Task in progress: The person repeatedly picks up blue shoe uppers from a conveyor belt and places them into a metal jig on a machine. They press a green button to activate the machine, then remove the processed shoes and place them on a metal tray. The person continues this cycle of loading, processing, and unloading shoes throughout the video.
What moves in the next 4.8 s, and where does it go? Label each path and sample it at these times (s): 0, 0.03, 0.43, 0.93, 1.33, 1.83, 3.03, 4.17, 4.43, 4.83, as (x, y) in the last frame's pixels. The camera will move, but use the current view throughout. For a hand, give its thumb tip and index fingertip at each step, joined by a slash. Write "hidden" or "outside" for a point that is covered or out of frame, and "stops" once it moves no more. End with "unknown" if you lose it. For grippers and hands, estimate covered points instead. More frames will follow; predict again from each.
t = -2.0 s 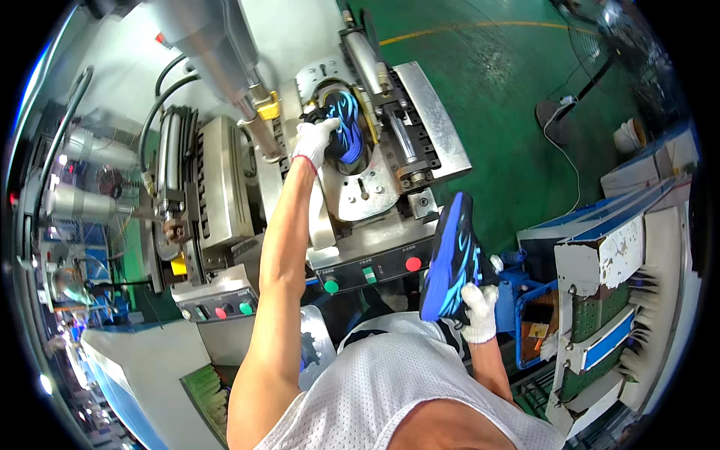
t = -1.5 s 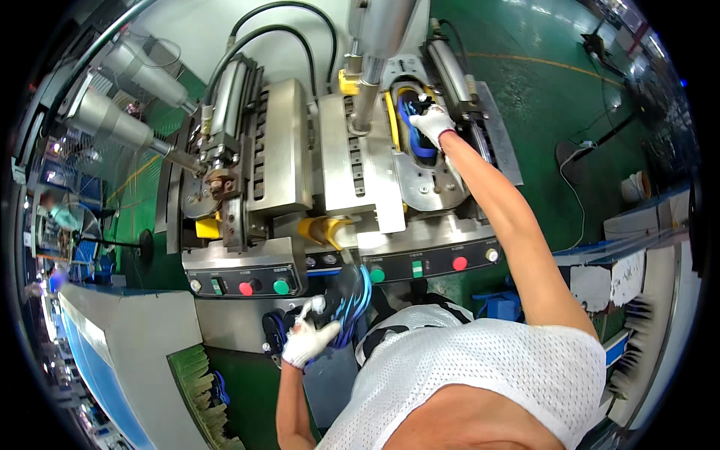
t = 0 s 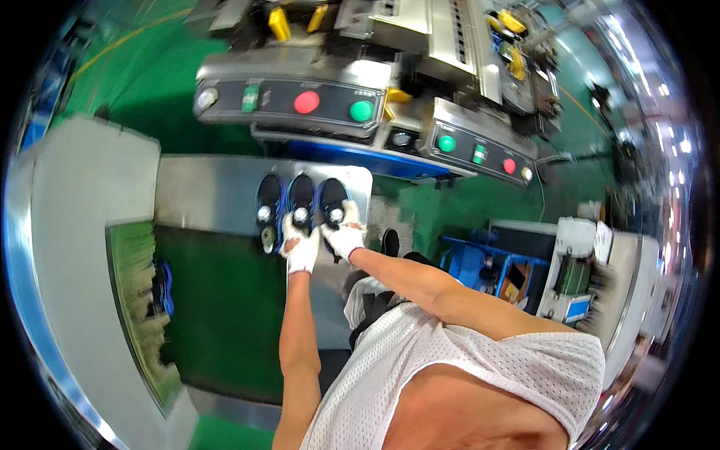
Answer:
black and blue sneaker: (333, 209) (333, 211) (402, 227) (557, 310) (565, 328) (594, 280) (594, 280) (594, 280) hidden hidden
black and blue sneaker: (300, 206) (300, 206) (372, 213) (555, 266) (593, 283) (575, 331) hidden hidden hidden hidden
black and blue sneaker: (162, 288) (162, 288) (162, 288) (162, 288) (162, 288) (162, 288) (185, 284) (454, 79) (477, 72) (446, 102)
left hand: (315, 229)/(288, 214) (315, 229)/(289, 214) (370, 234)/(349, 227) (533, 268)/(530, 243) (582, 283)/(586, 265) (472, 239)/(460, 236) (197, 287)/(183, 288) (322, 9)/outside (316, 1)/outside outside
right hand: (324, 225)/(346, 201) (324, 225)/(345, 201) (403, 232)/(402, 233) (547, 318)/(548, 318) (566, 324)/(564, 338) (527, 243)/(526, 238) (397, 219)/(399, 209) (478, 126)/(434, 99) (494, 116)/(455, 93) (462, 134)/(441, 127)

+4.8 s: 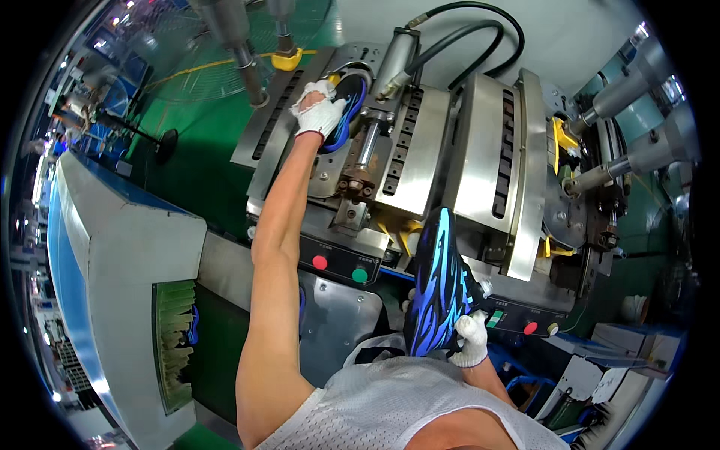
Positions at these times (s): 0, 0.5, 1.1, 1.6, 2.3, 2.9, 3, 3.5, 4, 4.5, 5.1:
black and blue sneaker: (556, 173) (556, 173) (556, 173) (556, 173) (556, 173) (556, 173) (556, 173) (556, 173) (556, 173) (549, 183) (543, 180)
black and blue sneaker: (290, 314) (290, 314) (290, 314) (290, 314) (315, 329) (309, 332) stops
black and blue sneaker: (442, 283) (325, 169) (370, 101) (319, 126) (319, 126) hidden hidden hidden hidden hidden hidden
black and blue sneaker: (343, 110) (291, 278) (319, 319) (314, 331) (341, 326) (342, 320) (349, 319) (335, 330) hidden hidden hidden
black and blue sneaker: (191, 325) (191, 325) (191, 325) (191, 325) (191, 325) (200, 320) (203, 320) (273, 352) (393, 365) (555, 322) (566, 303)
left hand: (342, 101)/(328, 89) (291, 281)/(279, 272) (329, 331)/(318, 324) (291, 334)/(267, 323) (338, 343)/(321, 332) (201, 326)/(192, 321) (206, 326)/(196, 323) (272, 360)/(260, 353) (374, 355)/(378, 306) (553, 206)/(531, 179) (546, 185)/(524, 175)
right hand: (451, 318)/(441, 296) (348, 167)/(353, 156) (351, 107)/(362, 98) (302, 232)/(315, 180) (348, 315)/(365, 297) (356, 322)/(371, 306) (360, 323)/(375, 307) (331, 343)/(347, 318) (410, 372)/(401, 357) (548, 343)/(537, 346) (557, 327)/(550, 338)

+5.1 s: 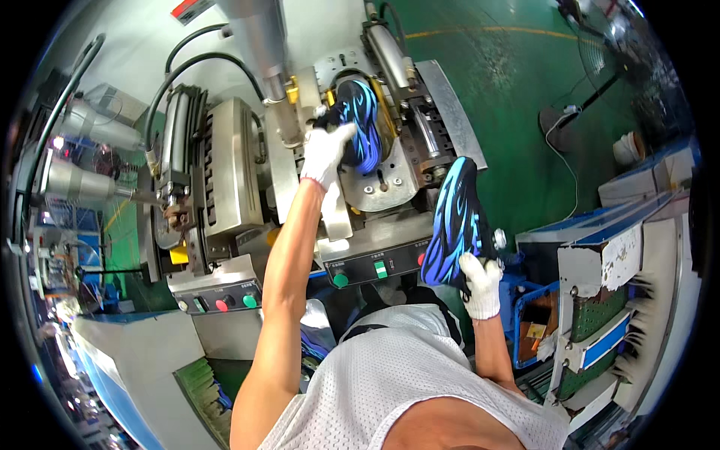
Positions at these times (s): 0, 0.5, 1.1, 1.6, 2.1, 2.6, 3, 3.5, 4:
black and blue sneaker: (358, 124) (316, 321) (300, 321) (298, 327) (304, 320) (391, 339) (540, 381) (595, 359) (582, 339)
black and blue sneaker: hidden (298, 340) (298, 340) (295, 345) (302, 333) (371, 316) (513, 328) (598, 292) hidden
black and blue sneaker: (456, 225) (370, 115) (368, 104) (355, 119) stops
left hand: (354, 129)/(339, 135) (319, 342)/(308, 344) (318, 325)/(300, 331) (319, 358)/(297, 359) (321, 341)/(304, 339) (373, 342)/(359, 324) (493, 347)/(489, 318) (586, 309)/(592, 280) (309, 332)/(307, 329)
right hand: (464, 256)/(466, 271) (359, 113)/(382, 107) (360, 118)/(376, 101) (351, 281)/(330, 253) (317, 325)/(334, 310) (398, 339)/(402, 330) (525, 382)/(529, 370) (596, 348)/(601, 359) (443, 296)/(448, 283)

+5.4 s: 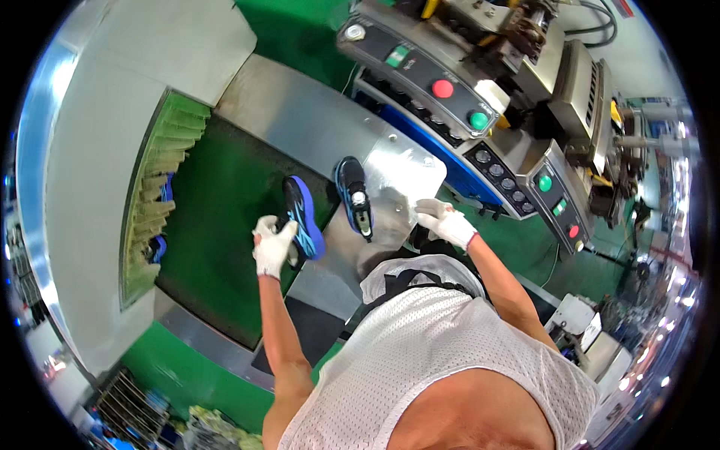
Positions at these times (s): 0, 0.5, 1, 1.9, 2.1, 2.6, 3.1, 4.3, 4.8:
black and blue sneaker: (354, 197) (354, 197) (354, 197) (354, 197) (354, 197) (354, 197) (354, 197) (351, 213) (349, 214)
black and blue sneaker: hidden (541, 14) outside (390, 76) (317, 174) (314, 237) (321, 236) (332, 239) (332, 239)
black and blue sneaker: (300, 218) (496, 175) (569, 173) outside (477, 9) outside (483, 0) hidden hidden
black and blue sneaker: (156, 249) (156, 249) (156, 249) (156, 249) (156, 249) (156, 249) (156, 249) (168, 245) (206, 238)
left hand: (294, 225)/(273, 219) (462, 109)/(462, 71) (473, 4)/outside (367, 105)/(337, 83) (317, 199)/(290, 191) (335, 247)/(315, 260) (353, 240)/(328, 247) (167, 260)/(163, 263) (215, 249)/(209, 250)
right hand: (420, 217)/(418, 208) (500, 188)/(481, 151) (579, 214)/(552, 165) outside outside outside (443, 139)/(443, 99) (370, 237)/(373, 201) (363, 247)/(369, 221)

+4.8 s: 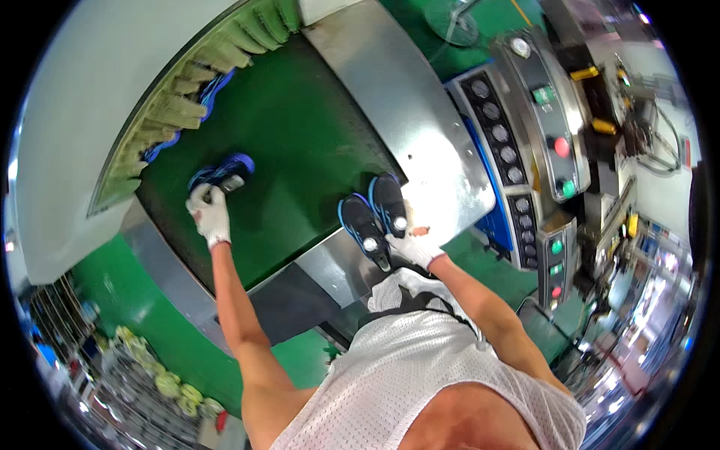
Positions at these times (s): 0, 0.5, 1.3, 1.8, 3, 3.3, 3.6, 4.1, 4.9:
black and blue sneaker: (389, 208) (406, 218) (406, 218) (406, 218) (406, 218) (406, 218) (406, 218) (401, 206) (401, 231)
black and blue sneaker: (599, 218) (599, 218) (597, 204) (588, 191) (316, 252) (345, 239) (351, 250) stops
black and blue sneaker: (222, 177) (390, 188) (599, 332) (601, 327) hidden hidden hidden hidden (636, 235)
black and blue sneaker: (213, 93) (213, 93) (213, 93) (213, 93) (213, 93) (213, 93) (213, 93) (222, 96) (516, 216)
left hand: (219, 188)/(209, 186) (354, 175)/(348, 168) (611, 245)/(620, 228) (610, 213)/(615, 197) (314, 258)/(295, 258) (359, 245)/(341, 241) (251, 149)/(241, 138) (228, 105)/(214, 92) (486, 209)/(496, 176)
right hand: (388, 247)/(402, 222) (433, 258)/(450, 218) (562, 317)/(560, 309) (563, 323)/(562, 315) (601, 209)/(613, 211) (522, 226)/(546, 208) (466, 226)/(485, 197) (397, 235)/(412, 212) (524, 221)/(506, 211)

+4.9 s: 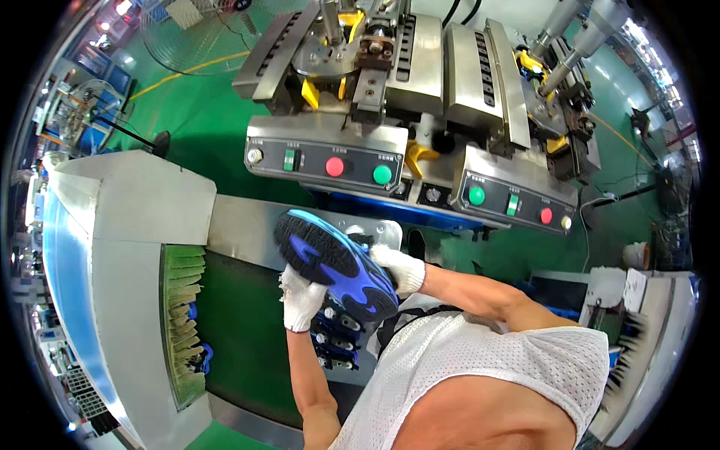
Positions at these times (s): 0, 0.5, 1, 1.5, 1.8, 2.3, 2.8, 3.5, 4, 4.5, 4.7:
black and blue sneaker: (343, 318) (343, 318) (340, 308) (332, 303) stops
black and blue sneaker: hidden hidden hidden hidden (345, 39) (345, 39) (343, 46) (310, 121) (333, 276) (330, 275) (332, 282)
black and blue sneaker: (335, 264) (443, 163) (442, 190) (432, 176) (433, 178) (438, 170) (452, 187) (392, 97) (357, 56) (369, 35) (336, 54)
left hand: (330, 274)/(317, 247) (368, 217)/(354, 202) (332, 286)/(317, 282) (340, 303)/(334, 293) (341, 298)/(331, 292) (317, 153)/(308, 141) (342, 64)/(322, 47) (312, 156)/(285, 146) (358, 288)/(335, 291) (358, 278)/(337, 288) (360, 276)/(338, 287)
right hand: (360, 253)/(344, 260) (480, 180)/(440, 170) (480, 203)/(445, 188) (466, 193)/(449, 185) (469, 192)/(451, 184) (467, 193)/(451, 176) (470, 211)/(462, 198) (408, 106)/(404, 104) (345, 56)/(349, 51) (340, 44)/(345, 46) (322, 49)/(330, 44)

